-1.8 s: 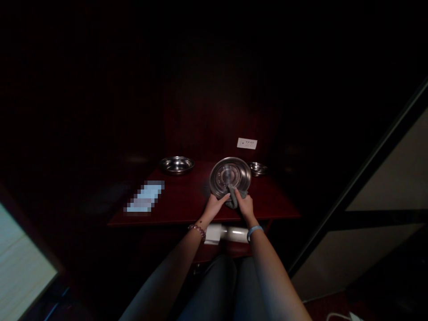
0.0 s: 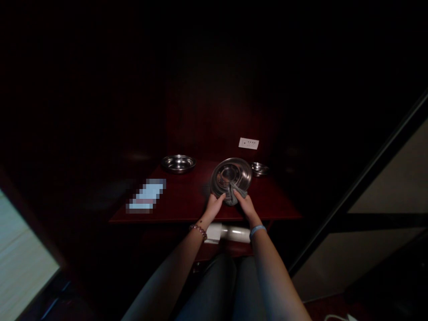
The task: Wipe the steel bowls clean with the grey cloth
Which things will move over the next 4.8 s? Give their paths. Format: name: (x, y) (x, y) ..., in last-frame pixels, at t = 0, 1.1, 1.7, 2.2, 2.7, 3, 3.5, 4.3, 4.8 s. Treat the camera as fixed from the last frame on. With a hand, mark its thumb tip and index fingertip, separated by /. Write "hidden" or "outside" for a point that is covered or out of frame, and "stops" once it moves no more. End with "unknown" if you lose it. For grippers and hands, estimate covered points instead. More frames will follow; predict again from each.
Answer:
grey cloth: (233, 193) (243, 187) (242, 193) (242, 193) (241, 193) (241, 193) (238, 195) (241, 193) (242, 192)
left hand: (226, 194)/(224, 185) (224, 193)/(221, 188) (234, 198)/(234, 193) (230, 196)/(231, 190) (223, 191)/(221, 182) (232, 196)/(228, 186) (229, 195)/(226, 187) (218, 187)/(215, 183) (217, 186)/(216, 184)

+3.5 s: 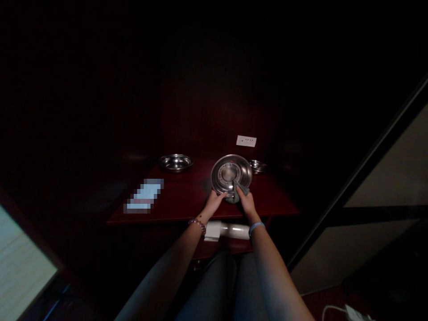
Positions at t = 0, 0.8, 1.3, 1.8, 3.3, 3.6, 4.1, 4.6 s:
grey cloth: (237, 193) (239, 191) (240, 189) (242, 189) (246, 187) (246, 187) (245, 190) (243, 190)
left hand: (227, 192)/(224, 185) (216, 185)/(214, 181) (215, 184)/(214, 183) (218, 187)/(217, 183) (224, 191)/(220, 184) (224, 192)/(221, 185) (224, 192)/(220, 183) (225, 202)/(229, 192)

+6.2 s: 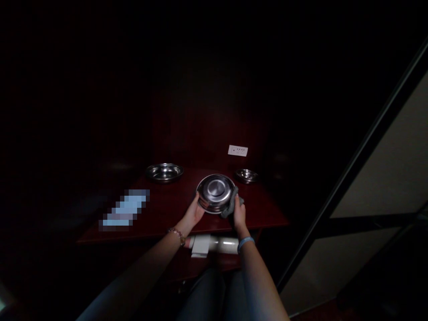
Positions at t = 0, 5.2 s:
round steel bowl: (216, 193) (212, 204)
grey cloth: (231, 202) (205, 187)
right hand: (237, 197)/(230, 200) (208, 193)/(205, 185)

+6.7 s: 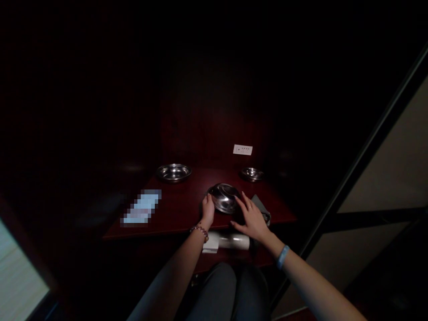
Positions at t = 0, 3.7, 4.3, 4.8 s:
round steel bowl: (224, 198) (234, 185) (235, 188) (234, 190)
small steel bowl: (251, 174) (251, 174) (234, 190) (234, 192)
left hand: (210, 193)/(215, 195) (218, 182)/(216, 180) (220, 183)/(218, 181) (222, 185)/(220, 181)
right hand: (235, 221)/(237, 198) (243, 186)/(242, 190) (244, 190)/(248, 195) (244, 194)/(248, 198)

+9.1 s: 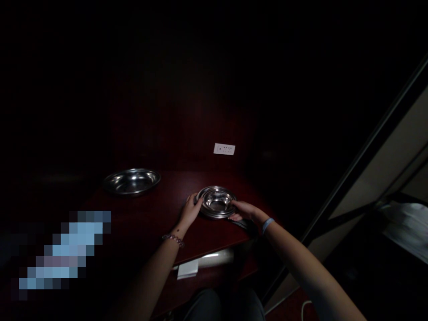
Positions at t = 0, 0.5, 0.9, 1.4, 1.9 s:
left hand: (200, 198)/(200, 194) (201, 198)/(203, 197) (199, 194)/(201, 191) (196, 192)/(199, 189) (195, 191)/(199, 191)

